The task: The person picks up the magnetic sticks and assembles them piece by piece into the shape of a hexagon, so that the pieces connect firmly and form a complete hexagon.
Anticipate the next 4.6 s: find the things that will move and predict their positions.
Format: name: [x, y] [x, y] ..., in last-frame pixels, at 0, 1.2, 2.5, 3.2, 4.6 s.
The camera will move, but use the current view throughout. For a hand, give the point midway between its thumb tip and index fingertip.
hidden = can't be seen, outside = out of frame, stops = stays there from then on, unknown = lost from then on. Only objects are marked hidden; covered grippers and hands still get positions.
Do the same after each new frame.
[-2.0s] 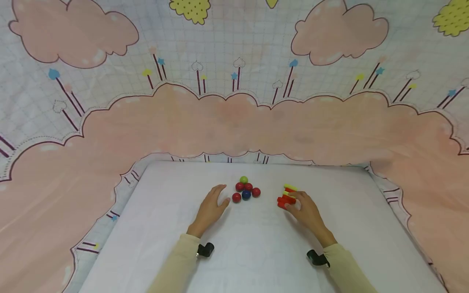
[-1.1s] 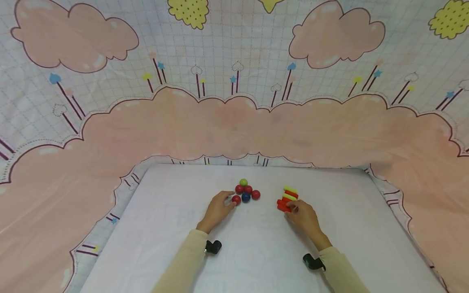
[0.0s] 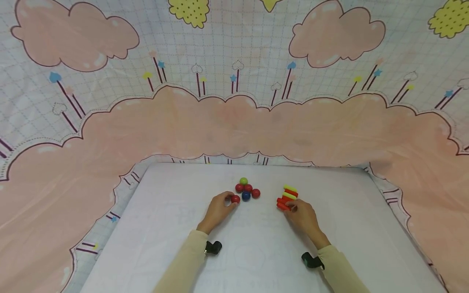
red magnetic ball: [235, 199] [239, 209] [243, 213] [233, 216] [228, 217]
red magnetic stick: [284, 207] [267, 209] [257, 213] [245, 214] [240, 214]
left hand: [231, 200] [234, 210] [243, 213] [240, 215] [234, 216]
right hand: [282, 209] [263, 211] [253, 214] [253, 203] [251, 192]

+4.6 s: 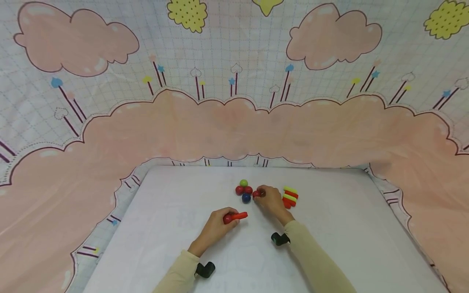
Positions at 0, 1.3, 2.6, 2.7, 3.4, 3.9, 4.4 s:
red magnetic stick: [240, 216] [241, 213] [239, 217] [239, 217] [233, 218] [231, 219] [229, 221]
red magnetic ball: [256, 195] [258, 201] [252, 209] [251, 210] [244, 213] [241, 214] [238, 214]
right hand: [251, 194] [252, 201] [247, 209] [246, 210] [250, 206] [263, 203] [275, 203]

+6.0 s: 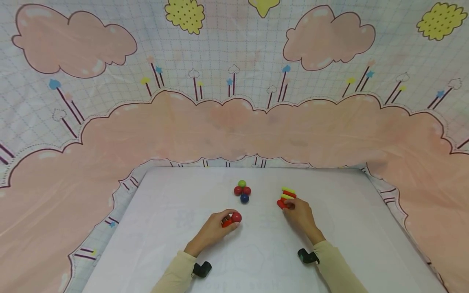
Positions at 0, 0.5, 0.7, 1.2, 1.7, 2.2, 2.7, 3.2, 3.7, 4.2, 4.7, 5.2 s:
red magnetic stick: [282, 204] [281, 207] [282, 207] [278, 204] [271, 203] [265, 203] [261, 208] [257, 212] [249, 216] [244, 218] [242, 215] [241, 214]
left hand: [233, 219] [233, 219] [233, 219] [233, 216] [235, 214] [240, 212] [241, 212] [242, 216] [240, 220] [239, 220] [236, 217] [235, 216]
right hand: [280, 207] [279, 209] [279, 209] [275, 205] [269, 204] [262, 204] [257, 208] [254, 211] [247, 216] [244, 215] [247, 202] [243, 198]

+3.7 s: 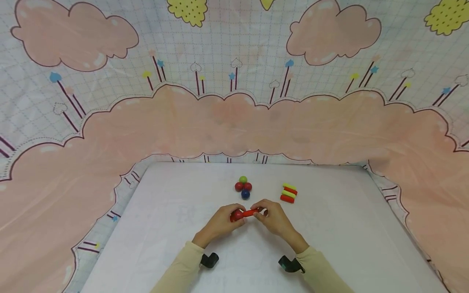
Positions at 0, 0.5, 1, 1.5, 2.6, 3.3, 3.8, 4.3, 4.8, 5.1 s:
red magnetic ball: [237, 214] [234, 215] [230, 214] stops
red magnetic stick: [250, 212] [245, 214] [242, 211] stops
blue magnetic ball: [245, 195] [245, 195] [245, 195] [245, 195] [248, 195] [250, 190] [254, 194] [256, 201] [256, 204] [255, 205]
right hand: [248, 212] [245, 211] [248, 199] [244, 195] [243, 196] [246, 191] [251, 194] [252, 201] [250, 205] [249, 206]

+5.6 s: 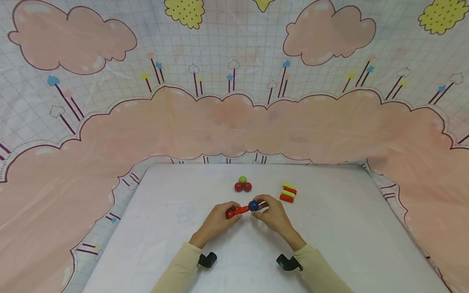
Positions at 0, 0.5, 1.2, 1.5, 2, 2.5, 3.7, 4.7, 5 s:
red magnetic ball: hidden [201, 226] [198, 227] [195, 227] [194, 227] stops
red magnetic stick: [241, 210] [237, 212] [234, 213] [232, 213] stops
blue magnetic ball: [254, 206] [248, 209] [245, 210] [242, 209] [240, 207] stops
red magnetic stick: [287, 199] [287, 199] [287, 199] [287, 199] [287, 199] [287, 199] [286, 198] [277, 197] [272, 198]
right hand: [248, 207] [244, 210] [249, 207] [258, 205] [271, 201] [280, 198] [284, 201] [275, 198] [271, 198]

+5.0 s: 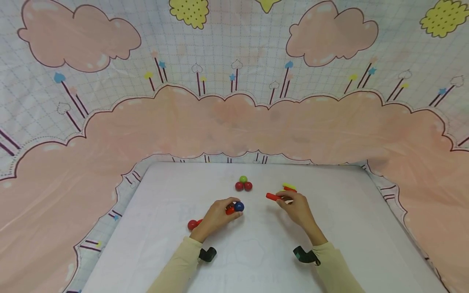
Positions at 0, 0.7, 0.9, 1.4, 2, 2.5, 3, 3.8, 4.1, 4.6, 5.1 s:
red magnetic stick: [273, 197] [263, 203] [261, 204] [256, 207] [248, 210] stops
right hand: [272, 198] [260, 203] [258, 203] [253, 206] [245, 208] [250, 196] [248, 186] [244, 185] [246, 186] [249, 187] [251, 189]

